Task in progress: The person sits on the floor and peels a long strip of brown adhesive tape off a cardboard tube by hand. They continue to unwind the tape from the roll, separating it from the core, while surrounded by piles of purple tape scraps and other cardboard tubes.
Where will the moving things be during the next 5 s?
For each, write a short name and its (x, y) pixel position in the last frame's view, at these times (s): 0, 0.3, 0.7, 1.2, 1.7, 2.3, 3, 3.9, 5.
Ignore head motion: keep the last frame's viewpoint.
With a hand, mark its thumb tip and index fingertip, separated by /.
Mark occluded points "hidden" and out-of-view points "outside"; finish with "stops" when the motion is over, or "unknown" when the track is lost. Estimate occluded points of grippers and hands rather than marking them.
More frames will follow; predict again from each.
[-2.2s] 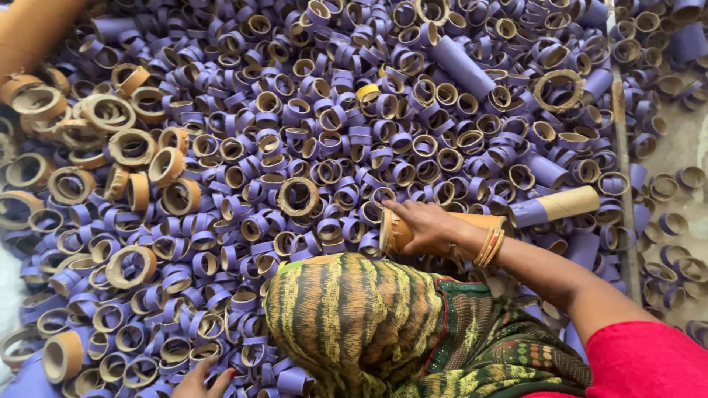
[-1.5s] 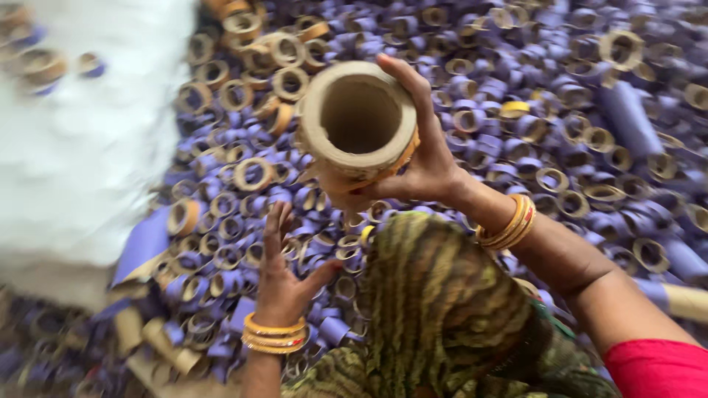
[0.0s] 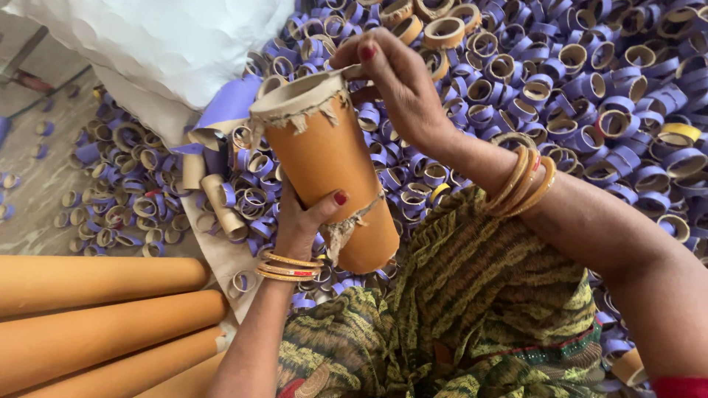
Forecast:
orange-brown cardboard tube: (326, 175) (334, 179) (325, 174) (336, 166) (349, 174) (372, 202) (342, 187) (374, 197) (391, 177)
curled brown tape strip: hidden (376, 64) (383, 47) (400, 75) (392, 73) (377, 66) (322, 124) hidden hidden
left hand: (344, 196)/(313, 151) (348, 209)/(330, 160) (331, 206)/(328, 167) (347, 201)/(331, 160) (374, 205)/(315, 160) (398, 240)/(354, 217) (375, 210)/(331, 199) (350, 226)/(334, 155) (335, 207)/(328, 206)
right hand: (373, 52)/(345, 62) (394, 30)/(368, 52) (372, 56)/(348, 53) (353, 68)/(341, 75) (342, 89)/(338, 97) (341, 84)/(345, 100) (348, 177)/(355, 156) (365, 169)/(347, 152) (387, 148)/(368, 131)

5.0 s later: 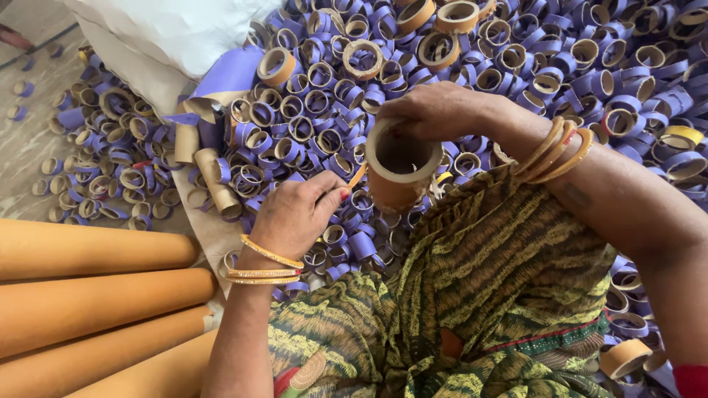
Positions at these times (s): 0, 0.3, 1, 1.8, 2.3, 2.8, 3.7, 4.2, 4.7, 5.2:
orange-brown cardboard tube: (400, 166) (409, 150) (378, 145) (371, 142) (373, 155) (374, 169) (384, 177) (377, 155) (372, 151) (357, 145)
thin brown tape strip: (357, 177) (364, 194) (359, 213) (354, 234) stops
left hand: (346, 191)/(338, 191) (335, 204)/(331, 204) (383, 186)/(354, 179) (373, 169)/(372, 182) (369, 189)/(355, 198) (370, 201)/(358, 207) (353, 218)/(348, 227) (376, 180)/(347, 180) (350, 174)/(339, 176) (294, 143)/(288, 148)
right hand: (399, 135)/(380, 117) (410, 112)/(408, 104) (386, 112)/(381, 99) (383, 110)/(379, 92) (379, 122)/(373, 105) (375, 133)/(360, 115) (383, 139)/(366, 121) (383, 127)/(373, 112) (381, 123)/(372, 104) (372, 114)/(365, 98)

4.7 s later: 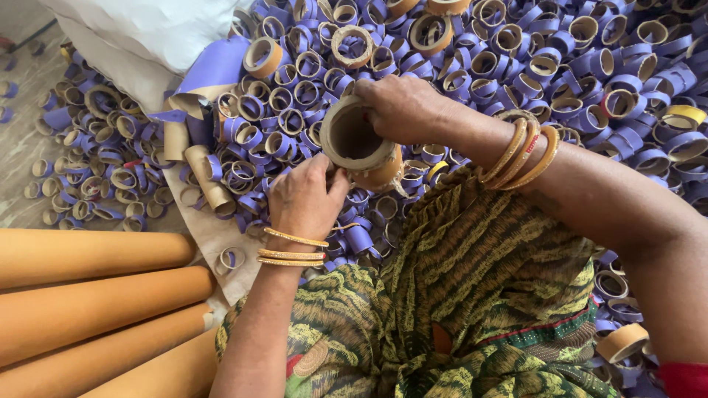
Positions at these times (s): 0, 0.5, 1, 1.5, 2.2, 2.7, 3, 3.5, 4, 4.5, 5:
orange-brown cardboard tube: (363, 144) (347, 138) (348, 137) (351, 138) (350, 139) (353, 144) (352, 150) (342, 179) (337, 167) (319, 165) (349, 167)
left hand: (340, 168)/(330, 170) (281, 138)/(276, 144) (338, 161)/(315, 163) (330, 166)/(315, 169) (324, 164)/(316, 167) (319, 155)/(314, 160) (338, 170)/(327, 177) (318, 158)/(329, 168) (309, 141)/(319, 156) (147, 147)/(160, 133) (299, 161)/(281, 121)
right hand: (371, 114)/(361, 95) (361, 105)/(354, 89) (359, 104)/(353, 88) (363, 108)/(358, 96) (363, 109)/(356, 95) (363, 105)/(358, 93) (365, 106)/(351, 93) (326, 155)/(340, 138) (312, 122)/(318, 122) (316, 103)/(315, 100) (324, 136)/(328, 130)

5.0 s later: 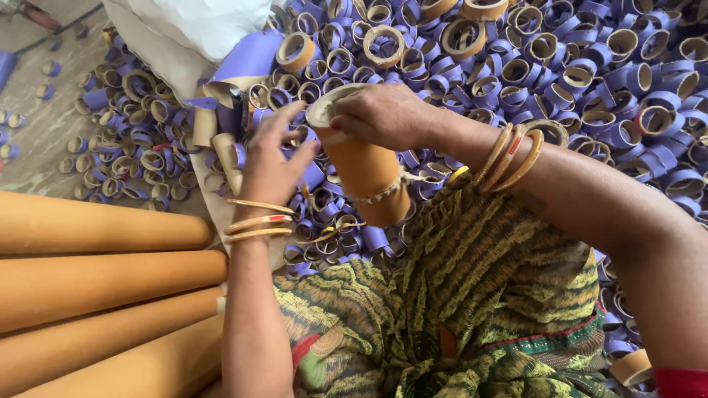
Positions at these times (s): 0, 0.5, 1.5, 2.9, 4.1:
orange-brown cardboard tube: (360, 157) (363, 167) (316, 130) (341, 158) (345, 135)
left hand: (312, 148)/(298, 108) (348, 171)/(329, 154) (318, 129)/(295, 130) (338, 154)/(324, 143) (292, 138)/(296, 130)
right hand: (338, 125)/(343, 120) (340, 149)/(334, 140) (315, 120)/(315, 99) (352, 159)/(350, 140) (354, 133)/(340, 112)

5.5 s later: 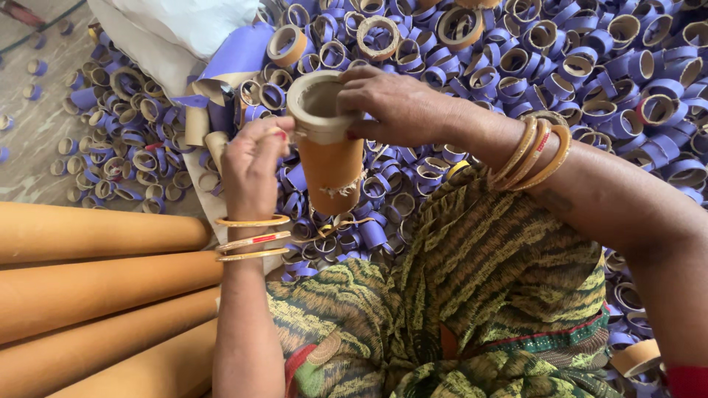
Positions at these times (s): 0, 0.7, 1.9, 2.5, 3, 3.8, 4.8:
orange-brown cardboard tube: (329, 144) (338, 154) (338, 132) (340, 150) (328, 146) (340, 151) (355, 157)
left hand: (280, 127)/(292, 121) (328, 190)/(266, 116) (358, 152)/(290, 80) (322, 123)/(312, 124) (269, 106)/(266, 109) (291, 116)/(280, 111) (331, 143)/(332, 130)
right hand: (354, 134)/(351, 116) (355, 133)/(352, 124) (343, 142)/(343, 126) (333, 130)/(349, 127) (339, 137)/(350, 127) (340, 147)/(348, 135) (342, 149)/(362, 142)

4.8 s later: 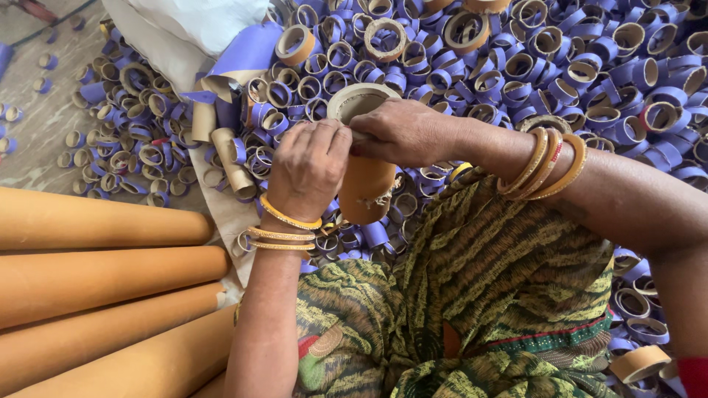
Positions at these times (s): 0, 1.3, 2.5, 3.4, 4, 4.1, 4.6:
orange-brown cardboard tube: (364, 157) (367, 158) (366, 157) (361, 149) (351, 142) (350, 141) (357, 153)
left hand: (341, 142)/(343, 129) (344, 146)/(347, 135) (324, 144)/(320, 136) (339, 142)/(334, 147) (338, 134)/(328, 142) (336, 134)/(326, 139) (333, 149)/(326, 156)
right hand: (352, 148)/(371, 142) (355, 151)/(369, 141) (359, 155)/(370, 142) (351, 158)/(370, 141) (348, 134)/(360, 126) (348, 135)/(356, 125) (356, 146)/(357, 132)

